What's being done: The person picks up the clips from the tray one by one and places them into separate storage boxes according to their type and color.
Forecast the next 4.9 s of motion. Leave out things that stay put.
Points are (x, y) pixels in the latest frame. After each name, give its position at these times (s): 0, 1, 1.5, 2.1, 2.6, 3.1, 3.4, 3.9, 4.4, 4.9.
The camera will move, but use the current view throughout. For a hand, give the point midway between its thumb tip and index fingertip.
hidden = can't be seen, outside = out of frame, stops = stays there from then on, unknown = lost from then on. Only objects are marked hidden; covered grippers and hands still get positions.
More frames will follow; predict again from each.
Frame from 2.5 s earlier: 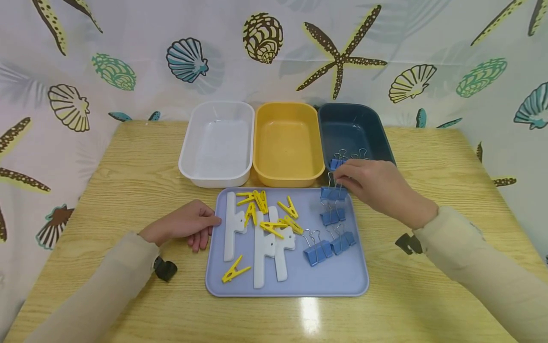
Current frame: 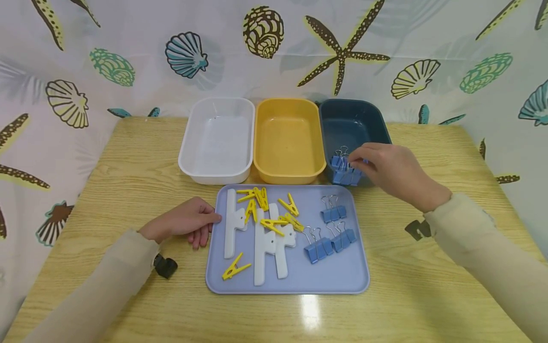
blue binder clip: (346, 176) (349, 169) (350, 166) (351, 163) (351, 161) (352, 159) (351, 157) (351, 154) (350, 152) (350, 149)
right hand: (350, 164) (353, 156) (354, 153) (355, 150) (355, 148) (356, 146) (354, 145) (355, 143) stops

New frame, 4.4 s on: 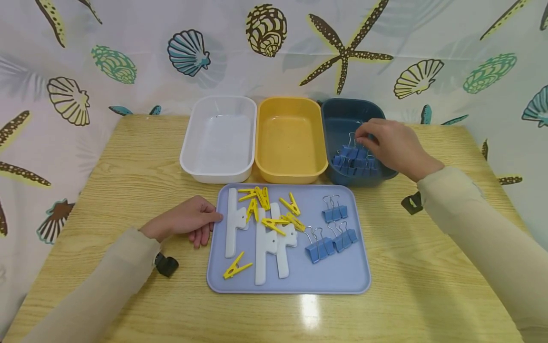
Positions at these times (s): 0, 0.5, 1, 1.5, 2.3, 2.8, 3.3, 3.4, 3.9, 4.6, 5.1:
blue binder clip: (352, 152) (352, 149) (352, 145) (352, 140) (349, 138) (347, 140) (346, 143) (346, 144) (345, 147) (343, 151) (343, 151)
right hand: (356, 142) (356, 139) (356, 136) (357, 132) (354, 129) (351, 131) (349, 133) (349, 133) (348, 135) stops

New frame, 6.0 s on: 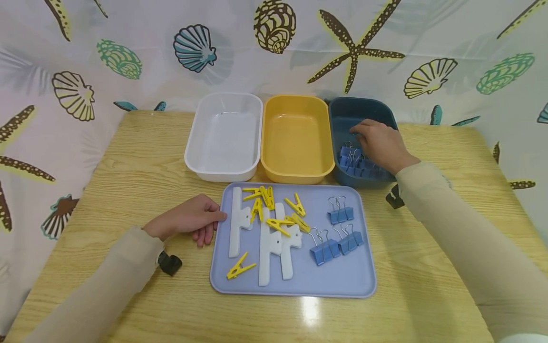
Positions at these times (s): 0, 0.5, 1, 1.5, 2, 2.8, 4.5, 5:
right hand: (353, 137) (354, 137) (356, 138) (359, 139) (360, 141) (359, 145) (357, 153) (357, 156)

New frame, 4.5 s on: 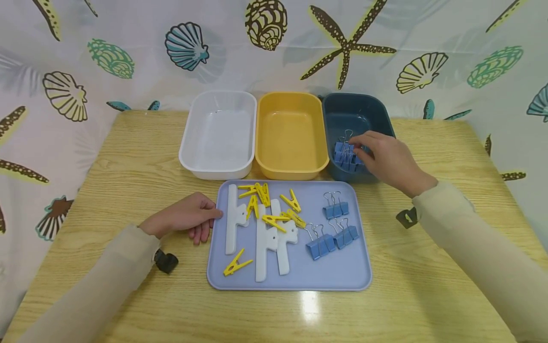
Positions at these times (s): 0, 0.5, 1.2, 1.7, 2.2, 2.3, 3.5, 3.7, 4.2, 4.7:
right hand: (350, 149) (350, 151) (349, 154) (348, 158) (347, 161) (346, 161) (344, 168) (343, 170) (340, 174) (338, 182)

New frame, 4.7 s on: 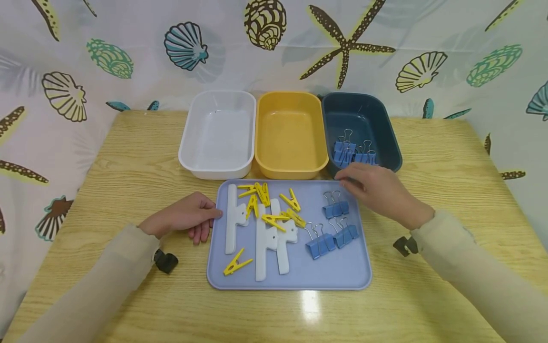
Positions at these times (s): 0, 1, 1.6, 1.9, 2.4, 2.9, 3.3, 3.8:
right hand: (338, 181) (333, 192) (334, 192) (335, 191) (337, 190) (338, 188) (339, 187) (342, 184)

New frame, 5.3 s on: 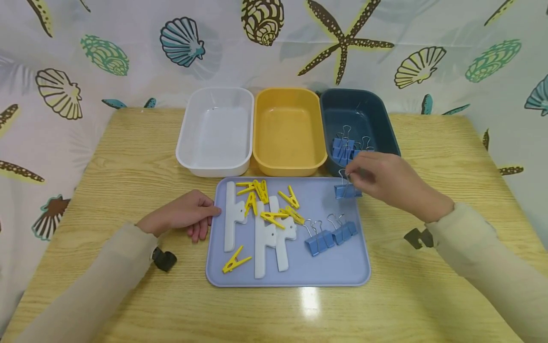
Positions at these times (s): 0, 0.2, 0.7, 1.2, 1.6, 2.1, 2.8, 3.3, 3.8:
blue binder clip: (347, 190) (347, 188) (349, 184) (352, 179) (354, 177) (356, 174) (361, 168) (362, 164) (365, 161)
right hand: (350, 176) (351, 174) (353, 169) (355, 166) (356, 162) (358, 159) (362, 152) (365, 149) (366, 145)

